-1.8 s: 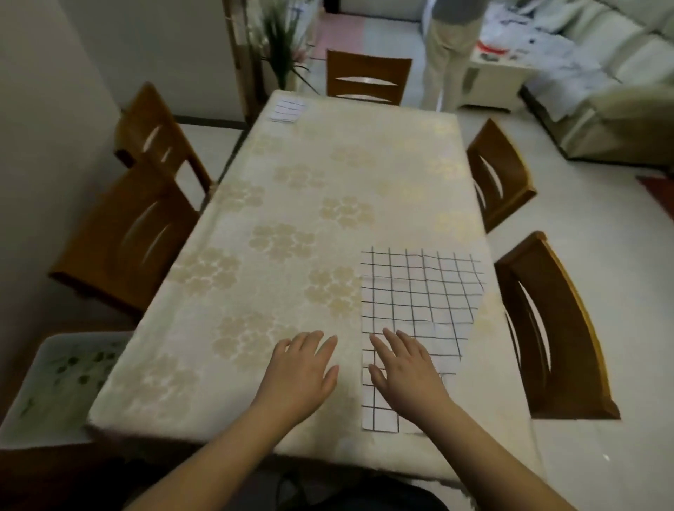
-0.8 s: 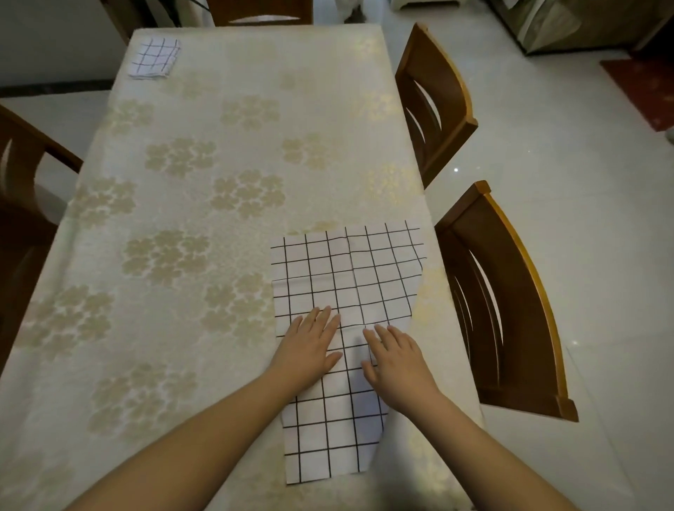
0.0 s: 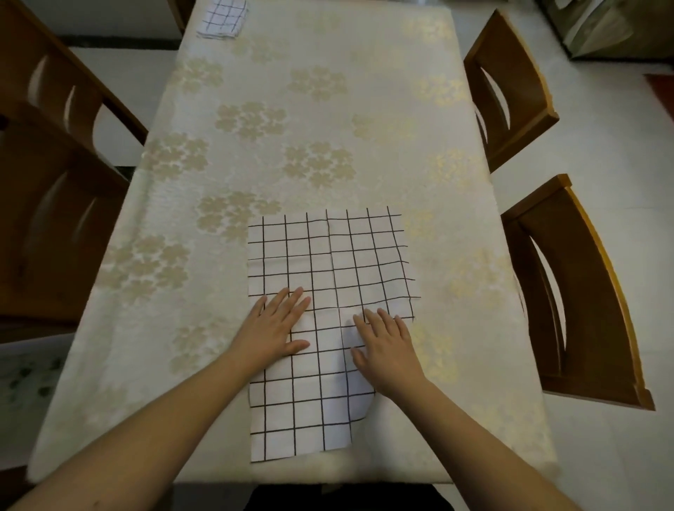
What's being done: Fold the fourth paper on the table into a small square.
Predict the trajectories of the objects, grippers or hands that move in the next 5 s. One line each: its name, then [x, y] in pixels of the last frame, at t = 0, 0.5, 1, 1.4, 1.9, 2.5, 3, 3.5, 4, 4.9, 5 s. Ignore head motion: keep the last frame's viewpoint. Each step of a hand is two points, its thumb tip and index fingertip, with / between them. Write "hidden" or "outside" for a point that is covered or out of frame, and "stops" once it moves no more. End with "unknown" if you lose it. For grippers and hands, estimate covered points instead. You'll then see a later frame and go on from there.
white sheet with black grid pattern: [327, 319] [306, 321] [305, 321] [304, 324] [309, 329] stops
left hand: [308, 339]/[306, 296] [277, 344]/[281, 299] [271, 343]/[273, 295] [271, 344]/[274, 296] [273, 343]/[274, 297] [273, 342]/[274, 296] [273, 342]/[273, 298] [274, 341]/[273, 297] [272, 331]/[272, 298] [273, 324]/[271, 316] [278, 324]/[275, 312]
right hand: [353, 344]/[357, 311] [314, 342]/[319, 301] [372, 325]/[397, 288] [379, 306]/[390, 303] [395, 329]/[395, 351] [399, 330]/[401, 353] [381, 366]/[401, 392] [401, 337]/[411, 338] [335, 332]/[344, 289] [355, 327]/[355, 320] [357, 327]/[356, 321]

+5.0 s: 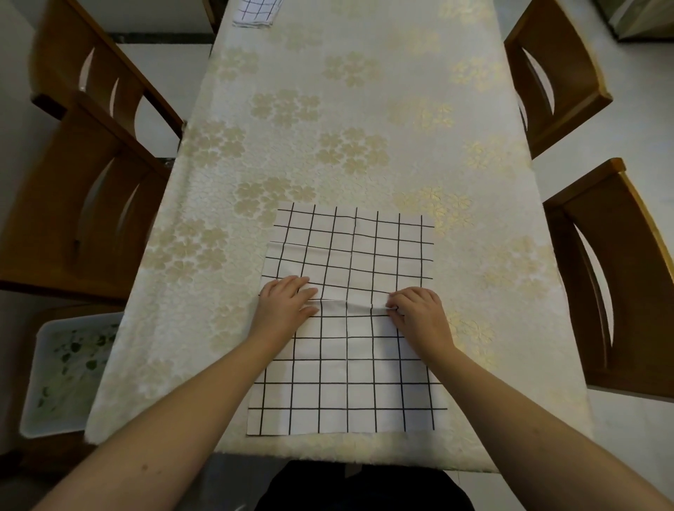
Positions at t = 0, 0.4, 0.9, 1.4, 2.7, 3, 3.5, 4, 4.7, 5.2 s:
white sheet with black grid pattern: [349, 312] [352, 313] [363, 309] [371, 306] [360, 320] [361, 317] [362, 318] [360, 315] [359, 320] [353, 330]
left hand: [314, 307]/[310, 296] [325, 307]/[322, 303] [301, 290]/[298, 291] [276, 251]/[273, 249] [313, 341]/[317, 323] [331, 328]/[333, 297] [328, 328]/[318, 289] [265, 317]/[259, 326] [263, 352]/[260, 351] [252, 341]/[254, 339]
right hand: [391, 312]/[391, 307] [394, 308]/[394, 301] [423, 289]/[421, 283] [452, 259]/[452, 254] [385, 350]/[385, 322] [360, 319]/[370, 289] [415, 311]/[430, 281] [397, 348]/[396, 330] [382, 289]/[380, 268] [366, 275]/[373, 264]

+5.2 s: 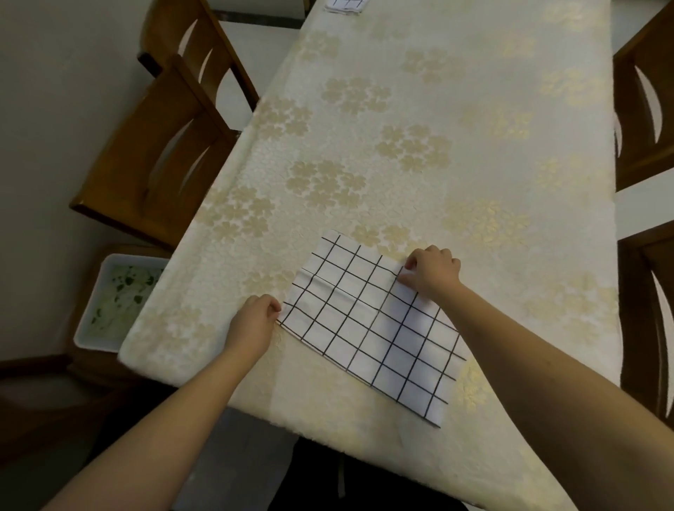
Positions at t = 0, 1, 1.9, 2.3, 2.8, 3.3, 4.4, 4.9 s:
white sheet with black grid pattern: [373, 325] [400, 353] [399, 358] [398, 361] [403, 284] [402, 324] [403, 333] [400, 332]
left hand: [274, 310]/[277, 309] [332, 307]/[330, 305] [347, 349]/[352, 328] [343, 335]/[346, 331] [344, 239]/[342, 235] [331, 355]/[333, 350] [375, 330]/[379, 303] [341, 326]/[329, 321]
right hand: [399, 274]/[408, 265] [450, 358]/[448, 366] [448, 355]/[448, 341] [449, 358]/[449, 345] [493, 290]/[494, 284] [457, 402]/[440, 384] [435, 333]/[439, 312] [439, 316]/[443, 307]

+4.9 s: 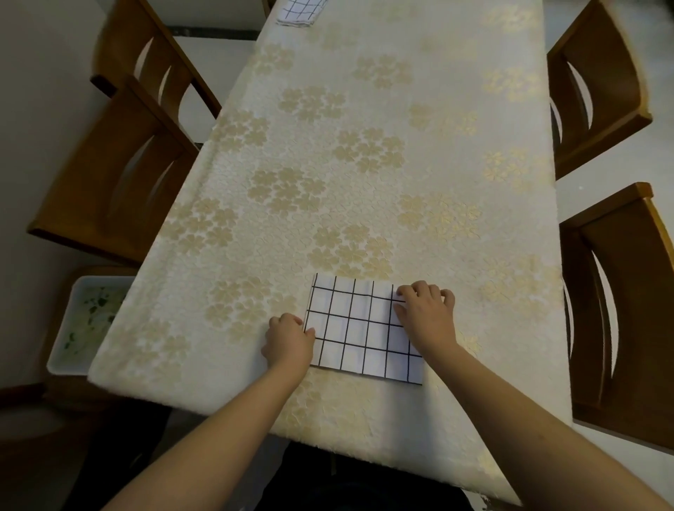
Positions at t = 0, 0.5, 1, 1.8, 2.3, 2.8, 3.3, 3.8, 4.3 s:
white sheet with black grid pattern: [365, 327] [370, 332] [364, 336] [372, 321] [373, 326] [377, 311] [377, 307] stops
left hand: [309, 326]/[297, 322] [310, 323]/[312, 322] [330, 302]/[335, 297] [323, 344]/[330, 341] [322, 349]/[329, 329] [335, 327]/[329, 323] [335, 311]/[328, 312] [336, 311]/[327, 307] [340, 297]/[335, 297]
right hand: [401, 308]/[404, 298] [388, 307]/[391, 279] [379, 292]/[375, 283] [413, 370]/[402, 355] [412, 369]/[400, 361] [412, 322]/[413, 315] [405, 308]/[412, 283] [381, 343]/[383, 314] [371, 334]/[375, 308]

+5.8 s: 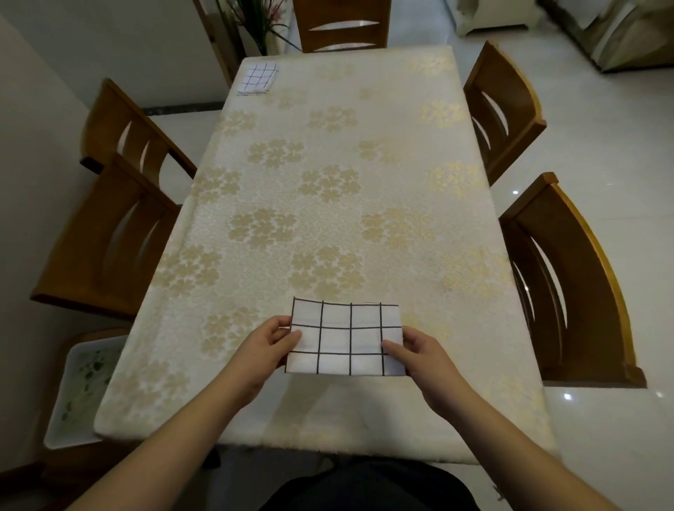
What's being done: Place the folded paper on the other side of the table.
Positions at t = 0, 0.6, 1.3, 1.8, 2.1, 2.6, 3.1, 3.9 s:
white sheet with black grid pattern: [345, 338] [382, 401] outside outside outside outside outside outside
left hand: [297, 333]/[302, 323] [329, 372]/[338, 367] [593, 497]/[601, 483] outside outside outside outside outside
right hand: [385, 341]/[376, 329] [441, 418]/[440, 405] outside outside outside outside outside outside

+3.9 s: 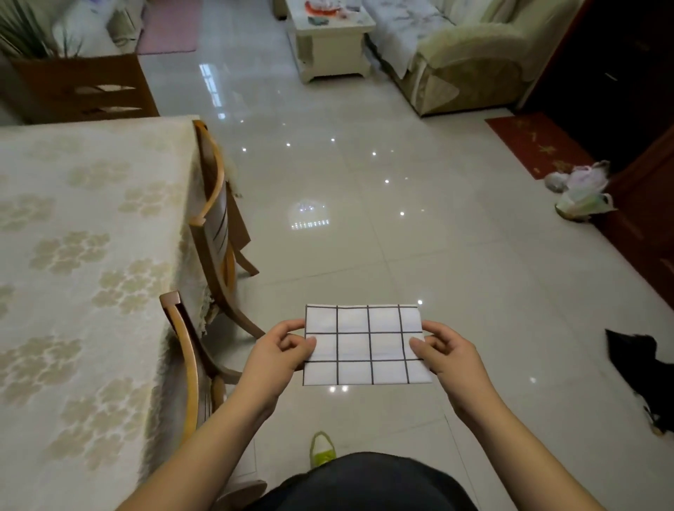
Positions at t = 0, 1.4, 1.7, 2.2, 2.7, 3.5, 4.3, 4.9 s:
white sheet with black grid pattern: [365, 345] [338, 153] [313, 123] [302, 88] [276, 55] [198, 33] [161, 6] [101, 6]
left hand: [314, 340]/[311, 321] [307, 157]/[301, 154] [284, 128]/[281, 125] [278, 93]/[273, 87] [254, 60]/[248, 61] [180, 43]/[171, 42] [148, 15]/[141, 17] [87, 12]/[78, 18]
right hand: [412, 342]/[413, 325] [363, 144]/[359, 140] [335, 115]/[332, 111] [321, 83]/[320, 78] [292, 47]/[291, 40] [211, 21]/[208, 14] outside outside

